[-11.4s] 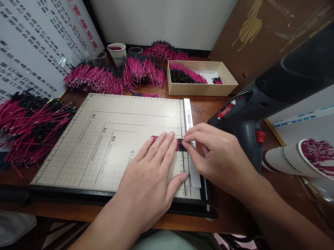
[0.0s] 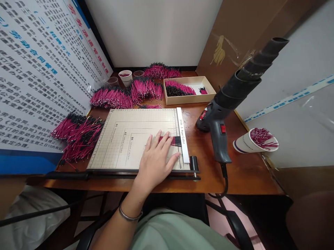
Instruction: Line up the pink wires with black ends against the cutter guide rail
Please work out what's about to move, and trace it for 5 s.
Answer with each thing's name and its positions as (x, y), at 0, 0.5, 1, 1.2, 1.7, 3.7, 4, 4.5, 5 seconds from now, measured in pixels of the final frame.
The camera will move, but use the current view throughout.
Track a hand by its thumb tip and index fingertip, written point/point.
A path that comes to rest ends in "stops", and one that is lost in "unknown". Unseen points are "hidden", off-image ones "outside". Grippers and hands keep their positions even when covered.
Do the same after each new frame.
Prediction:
black heat gun: (230, 96) (230, 96) (230, 96) (231, 96) (233, 96) (230, 86) (228, 88) (222, 97) (217, 104)
left hand: (179, 152)/(173, 136) (179, 152)/(172, 136) (179, 152)/(173, 137) (179, 153)/(173, 137) (179, 152)/(172, 137) (213, 135)/(215, 134) (198, 144)/(195, 136) (176, 157)/(171, 137) (166, 147)/(167, 147)

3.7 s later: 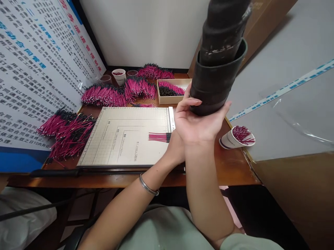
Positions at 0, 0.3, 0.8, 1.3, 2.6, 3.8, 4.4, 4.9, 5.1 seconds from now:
single pink wire with black end: hidden hidden hidden hidden (156, 144) (154, 151) stops
black heat gun: (213, 87) (212, 89) (209, 97) (205, 103) stops
left hand: (200, 130)/(201, 129) (186, 139)/(184, 132) (166, 152)/(162, 134) (158, 142)/(159, 143) (156, 144)/(155, 146) (159, 150)/(158, 151) stops
right hand: (226, 98)/(203, 84) (217, 99)/(197, 89) (207, 109)/(191, 103) (192, 120)/(182, 122) (167, 145)/(172, 128) (167, 150)/(172, 127) (166, 149)/(174, 126) (166, 171)/(166, 153) (168, 172)/(166, 154)

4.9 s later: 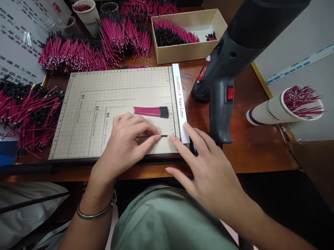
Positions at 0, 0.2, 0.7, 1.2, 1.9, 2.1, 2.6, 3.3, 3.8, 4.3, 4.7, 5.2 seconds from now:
right hand: (170, 162)/(170, 137) (173, 161)/(170, 139) (175, 161)/(169, 138) (174, 161)/(168, 138) (175, 162)/(170, 138) (176, 163)/(170, 138) (176, 164)/(170, 138) (176, 163)/(169, 139) (175, 164)/(170, 139) (174, 165)/(170, 139) (174, 165)/(169, 139) (177, 164)/(173, 138)

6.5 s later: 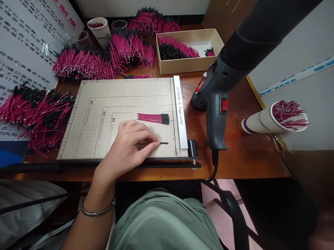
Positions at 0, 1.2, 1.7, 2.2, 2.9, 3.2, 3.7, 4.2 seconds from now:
red-handled scissors: hidden hidden hidden (268, 219) (190, 180) (214, 188) (233, 140) (232, 139)
left hand: (158, 141)/(156, 146) (157, 141)/(155, 145) (168, 146)/(165, 149) (294, 244)/(257, 228) (180, 169)/(183, 173) (171, 156)/(173, 156) (157, 140)/(159, 141) (158, 141)/(159, 144)

